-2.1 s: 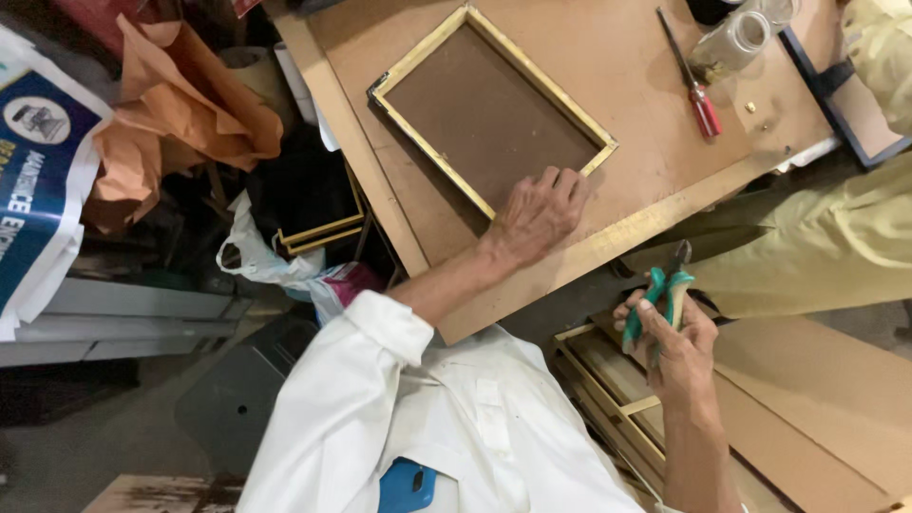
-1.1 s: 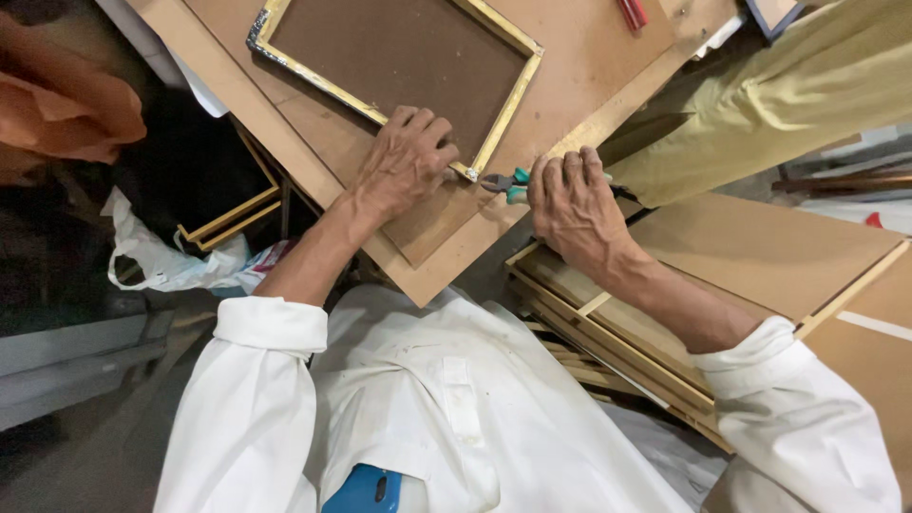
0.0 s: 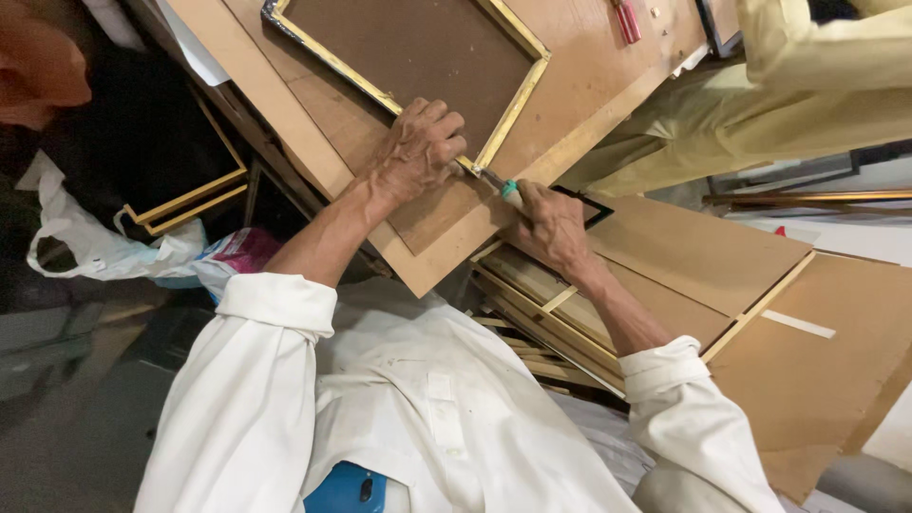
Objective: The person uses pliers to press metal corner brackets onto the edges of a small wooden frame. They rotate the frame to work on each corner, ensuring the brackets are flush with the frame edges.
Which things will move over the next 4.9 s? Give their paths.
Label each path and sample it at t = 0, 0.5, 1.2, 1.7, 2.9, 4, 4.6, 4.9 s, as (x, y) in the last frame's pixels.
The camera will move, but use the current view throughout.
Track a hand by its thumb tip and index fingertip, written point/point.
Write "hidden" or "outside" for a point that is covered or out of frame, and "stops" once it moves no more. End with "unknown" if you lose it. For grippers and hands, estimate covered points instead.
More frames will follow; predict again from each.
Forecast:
green-handled pliers: (513, 194) (532, 191) (520, 165) (525, 155) (527, 177) (535, 157) (561, 163) (495, 248)
left hand: (458, 166)/(450, 158) (486, 220)/(481, 169) (450, 173)/(462, 125) (452, 147)/(461, 130) (480, 181)/(451, 98) (476, 176)/(458, 97) (470, 183)/(455, 101) (456, 240)/(455, 237)
right hand: (519, 213)/(519, 190) (553, 223)/(547, 169) (538, 179)/(532, 135) (541, 167)/(529, 127) (553, 188)/(547, 148) (544, 179)/(549, 152) (554, 185)/(559, 160) (498, 278)/(499, 234)

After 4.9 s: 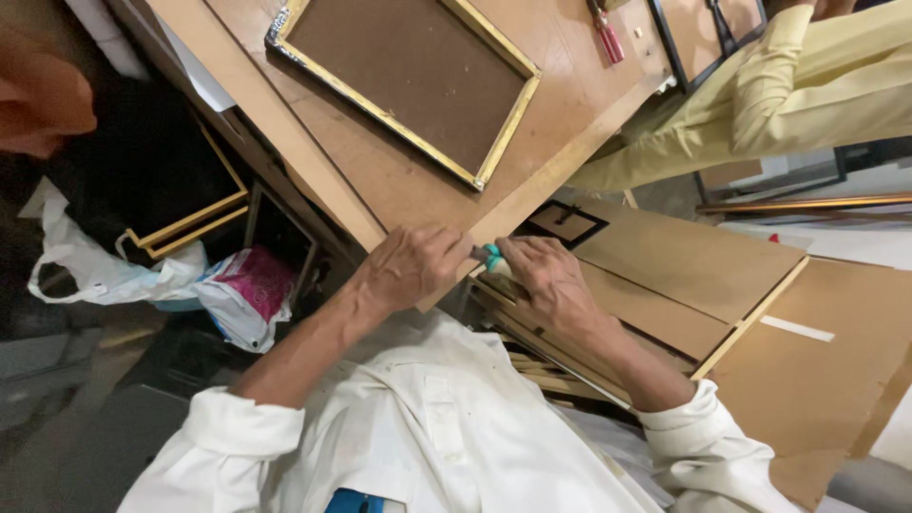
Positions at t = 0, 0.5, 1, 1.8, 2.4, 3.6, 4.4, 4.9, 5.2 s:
green-handled pliers: (494, 259) (537, 210) (516, 180) (522, 176) (520, 183) (531, 232) (478, 291) (567, 217) (589, 181)
small wooden frame with brown backing: (406, 60) (406, 60) (404, 69) (398, 66) (406, 61) (412, 61) (412, 61) (405, 60) (385, 86)
left hand: (457, 252)/(455, 250) (470, 202)/(472, 151) (464, 191)/(460, 154) (450, 163)/(455, 106) (468, 192)/(464, 149) (497, 248)/(479, 167) (417, 298)/(419, 289) (429, 157)/(430, 140) (450, 181)/(451, 167)
right hand: (498, 289)/(498, 246) (567, 234)/(560, 193) (538, 186)/(530, 146) (529, 193)/(523, 155) (546, 203)/(535, 153) (540, 253)/(534, 207) (508, 304)/(493, 256) (563, 236)/(555, 226) (591, 211)/(590, 186)

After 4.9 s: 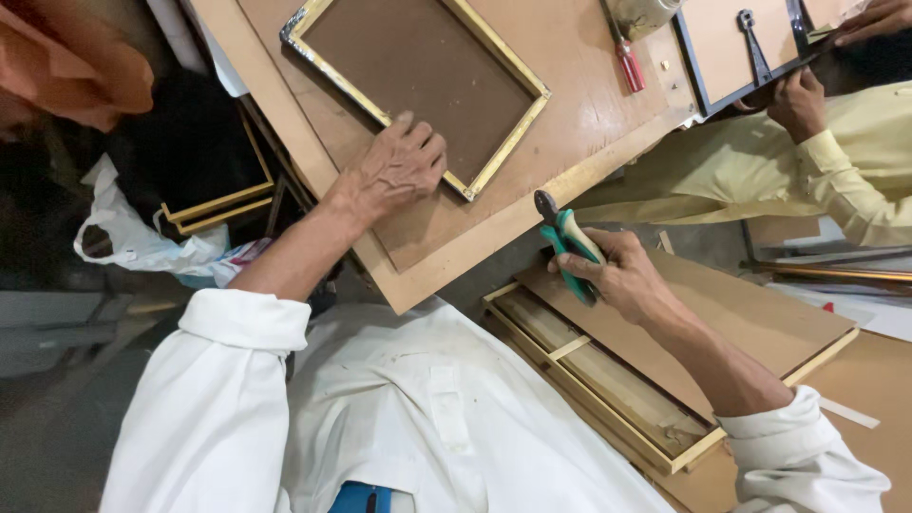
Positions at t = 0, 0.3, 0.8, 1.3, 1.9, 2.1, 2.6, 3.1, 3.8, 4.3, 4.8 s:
green-handled pliers: (567, 242) (593, 208) (559, 181) (555, 181) (594, 155) (556, 185) (553, 187) (550, 168) (584, 213) (550, 185) (550, 166)
small wooden frame with brown backing: (416, 68) (393, 91) (373, 130) (371, 141) (375, 138) (374, 135) (373, 138) stops
left hand: (433, 165)/(436, 149) (451, 191)/(453, 177) (498, 190)/(506, 121) (500, 193)/(510, 132) (498, 188)/(512, 118) (499, 183)/(512, 117) (495, 184)/(510, 120) (513, 187)/(519, 119) (501, 183)/(515, 117) (519, 183)/(510, 123) (526, 176)/(515, 117)
right hand: (559, 260)/(554, 251) (591, 239)/(595, 214) (586, 203)/(594, 164) (570, 195)/(590, 169) (583, 170)/(598, 156) (575, 216)/(582, 172) (560, 212)/(582, 175) (561, 196)/(563, 196) (564, 214)/(565, 208) (569, 209)/(580, 170) (557, 181)/(561, 184)

